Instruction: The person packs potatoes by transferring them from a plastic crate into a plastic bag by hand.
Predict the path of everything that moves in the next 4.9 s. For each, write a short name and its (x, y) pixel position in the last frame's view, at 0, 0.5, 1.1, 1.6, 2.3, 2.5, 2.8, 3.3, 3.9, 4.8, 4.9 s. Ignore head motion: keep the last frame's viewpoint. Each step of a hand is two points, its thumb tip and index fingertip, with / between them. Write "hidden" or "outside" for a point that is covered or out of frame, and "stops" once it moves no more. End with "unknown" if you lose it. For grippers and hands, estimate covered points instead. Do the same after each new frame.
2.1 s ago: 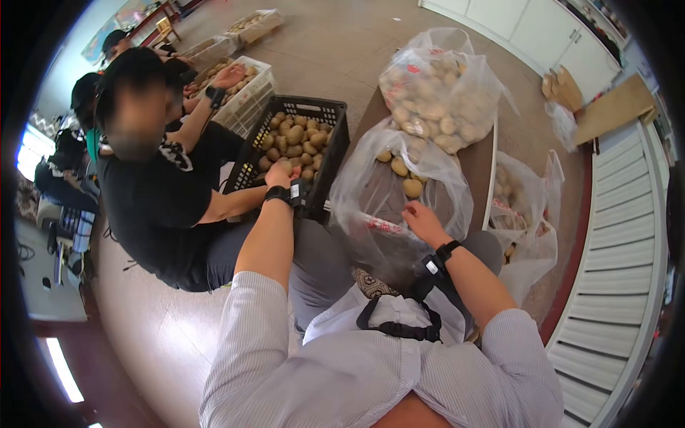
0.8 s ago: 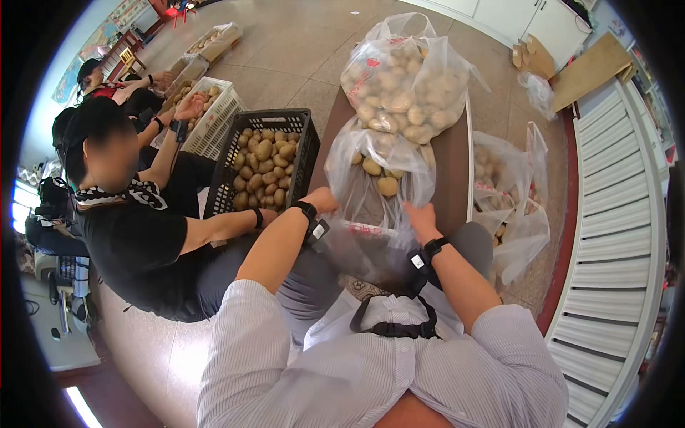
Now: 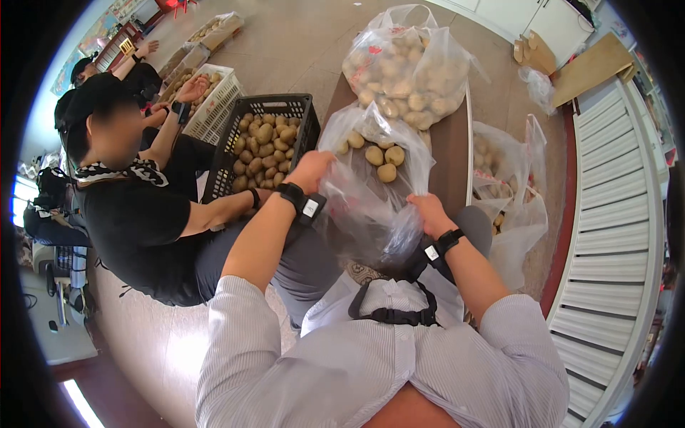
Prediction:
clear plastic bag with a few potatoes: (375, 184) (376, 189) (385, 176) (386, 171) (390, 154) (393, 152) (395, 167) (394, 170) (389, 175) stops
left hand: (331, 153)/(335, 158) (332, 161)/(336, 167) (379, 187)/(376, 195) (397, 203)/(392, 207) (314, 106)/(329, 110) (313, 112)/(322, 117) (323, 122)/(328, 127) (324, 123)/(328, 126) (311, 150)/(308, 152) (354, 183)/(354, 181) (352, 180)/(352, 178)
right hand: (409, 194)/(408, 195) (411, 199)/(409, 197) (397, 203)/(392, 204) (391, 213)/(382, 208) (465, 131)/(462, 133) (478, 129)/(475, 133) (476, 156)/(478, 158) (407, 162)/(408, 159) (390, 201)/(392, 203) (412, 121)/(419, 115) (412, 125)/(416, 118)

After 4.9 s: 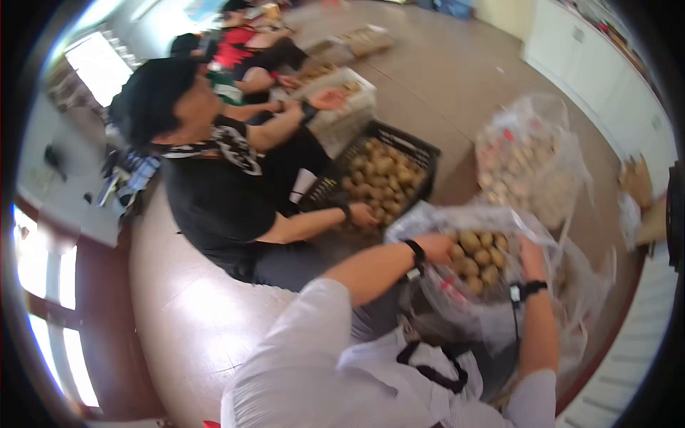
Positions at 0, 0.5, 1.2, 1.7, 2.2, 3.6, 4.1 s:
yellow-brown potato: hidden (474, 283) (484, 265) (452, 231) (393, 191) hidden hidden
yellow-brown potato: hidden hidden hidden hidden (487, 271) (454, 243) (411, 192)
left hand: (446, 259)/(446, 256) (458, 245)/(456, 242) (472, 240)/(468, 238) (457, 210)/(462, 220) (387, 177)/(395, 181) (466, 225)/(466, 234) (405, 179)/(412, 182)
right hand: (518, 231)/(523, 224) (478, 283)/(481, 277) (474, 266)/(489, 255) (469, 249)/(478, 237) (481, 277)/(488, 262) (467, 240)/(459, 240) (452, 277)/(449, 264)

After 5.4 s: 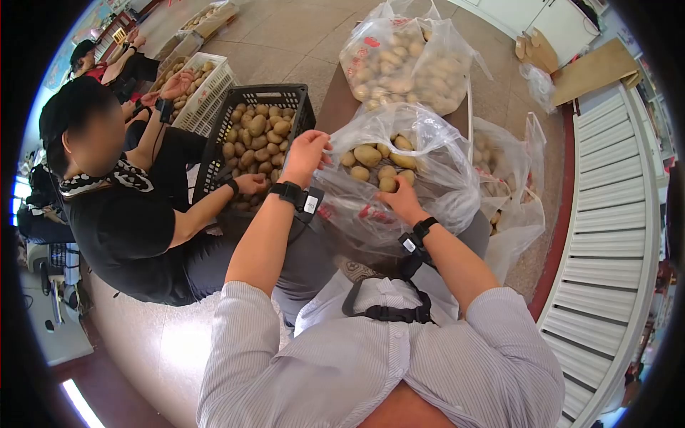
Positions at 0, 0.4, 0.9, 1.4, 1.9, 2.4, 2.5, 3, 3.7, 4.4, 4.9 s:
yellow-brown potato: (387, 185) (382, 178) (354, 175) (294, 131) (265, 151) hidden hidden hidden hidden hidden hidden
yellow-brown potato: hidden hidden hidden (380, 182) (388, 181) (378, 167) (368, 164) (334, 149) (277, 147) (275, 159) hidden
yellow-brown potato: (407, 178) (407, 178) (407, 178) (407, 178) (407, 178) (407, 178) (407, 178) (407, 178) (402, 179) (393, 185) (365, 173)
left hand: (325, 133)/(329, 136) (353, 162)/(351, 165) (354, 153)/(357, 163) (282, 121)/(294, 122) (257, 142)/(263, 142) (302, 121)/(309, 124) (322, 124)/(328, 131) (334, 130)/(340, 141) (268, 134)/(275, 137) (261, 146)/(268, 147) (319, 130)/(325, 133)
right hand: (377, 192)/(391, 176) (376, 177)/(380, 182) (364, 161)/(359, 172) (381, 188)/(378, 170) (385, 186)/(387, 168) (373, 164)/(375, 167) (366, 157)/(366, 165) (360, 163)/(362, 157) (399, 188)/(397, 172) (389, 184)/(391, 173) (374, 165)/(364, 157)

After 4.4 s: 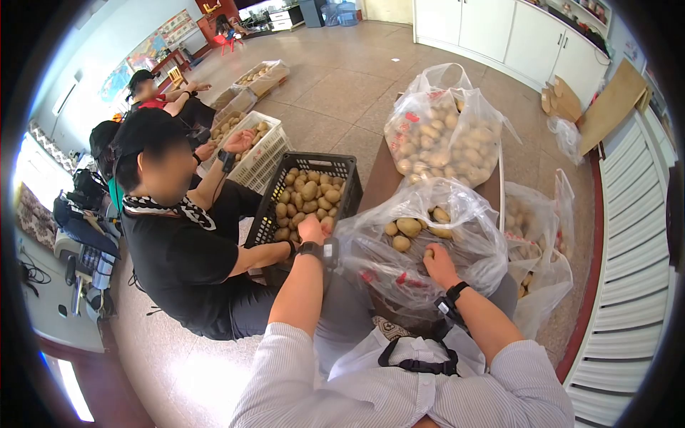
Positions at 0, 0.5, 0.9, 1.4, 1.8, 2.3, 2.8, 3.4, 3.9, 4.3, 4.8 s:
yellow-brown potato: (430, 254) (405, 243) (387, 232) (350, 207) (320, 215) (314, 221) (314, 221) hidden hidden hidden hidden
yellow-brown potato: hidden hidden hidden hidden hidden hidden hidden (426, 238) (427, 241) (421, 254) (409, 237)
left hand: (313, 211)/(318, 212) (367, 204)/(371, 206) (385, 215)/(391, 222) (347, 194)/(354, 198) (318, 205)/(324, 207) (312, 212)/(316, 214) (312, 213)/(316, 216) (321, 209)/(321, 211) (322, 207)/(323, 209) (331, 201)/(334, 200) (366, 209)/(368, 213)
right hand: (426, 253)/(428, 242) (414, 237)/(405, 229) (397, 228)/(391, 221) (418, 246)/(421, 236) (438, 229)/(441, 212) (439, 220)/(439, 211) (436, 235)/(438, 215) (432, 246)/(437, 222) (423, 252)/(422, 243) (424, 260)/(421, 244) (414, 230)/(409, 230)

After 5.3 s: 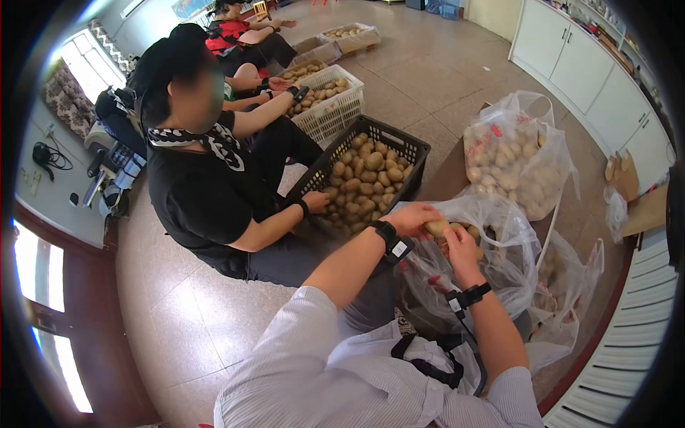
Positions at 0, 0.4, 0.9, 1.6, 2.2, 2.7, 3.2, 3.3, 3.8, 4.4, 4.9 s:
yellow-brown potato: (438, 228) (406, 190) (374, 191) (381, 193) hidden hidden hidden hidden hidden hidden hidden
yellow-brown potato: hidden hidden (473, 254) (466, 263) (435, 237) (420, 204) (384, 189) (378, 189) (379, 187) hidden hidden
yellow-brown potato: hidden hidden hidden hidden hidden hidden hidden hidden (493, 250) (449, 228) (428, 197)
left hand: (441, 211)/(441, 219) (397, 177)/(402, 179) (375, 184)/(379, 184) (383, 186)/(385, 187) (445, 219)/(444, 226) (425, 187)/(428, 197) (382, 176)/(387, 181) (375, 178)/(382, 183) (375, 182)/(379, 180) (439, 199)/(437, 207) (425, 182)/(427, 188)
right hand: (445, 227)/(442, 230) (461, 250)/(468, 241) (473, 261)/(476, 250) (459, 264)/(468, 258) (441, 234)/(436, 236) (493, 254)/(494, 252) (496, 253)/(498, 246) (497, 254)/(499, 245) (492, 254)/(499, 244) (462, 221)/(451, 226) (443, 240)/(446, 231)

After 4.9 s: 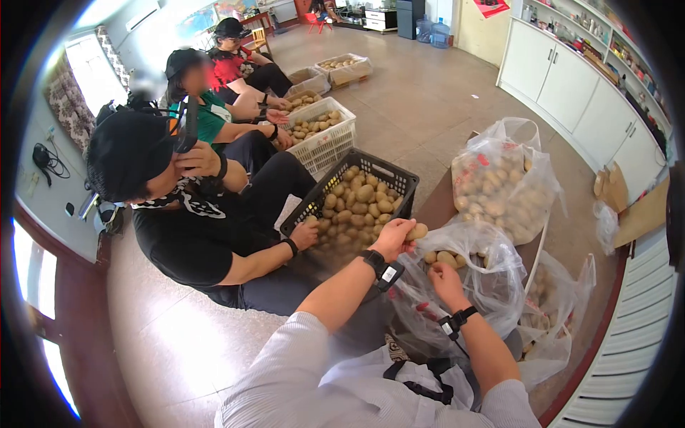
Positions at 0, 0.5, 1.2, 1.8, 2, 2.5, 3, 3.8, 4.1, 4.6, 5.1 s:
yellow-brown potato: (416, 232) (375, 222) hidden hidden hidden hidden hidden hidden hidden hidden hidden
yellow-brown potato: hidden hidden hidden hidden (449, 283) (425, 258) (404, 231) (377, 229) hidden hidden hidden
yellow-brown potato: hidden hidden hidden hidden hidden hidden hidden hidden hidden (446, 300) (447, 280)
left hand: (414, 218)/(415, 223) (372, 215)/(374, 213) (372, 217)/(369, 219) (397, 215)/(400, 215) (417, 227)/(418, 229) (432, 241)/(433, 247) (404, 213)/(407, 220) (378, 218)/(378, 221) (372, 218)/(376, 222) (380, 221)/(377, 223) (412, 229)/(413, 232)
right hand: (432, 271)/(435, 262) (431, 277)/(426, 263) (435, 287)/(432, 278) (445, 296)/(450, 283) (444, 284)/(453, 273) (425, 256)/(429, 245) (433, 276)/(434, 260) (450, 284)/(451, 271) (450, 298)/(452, 282) (445, 306)/(449, 290) (441, 285)/(444, 275)

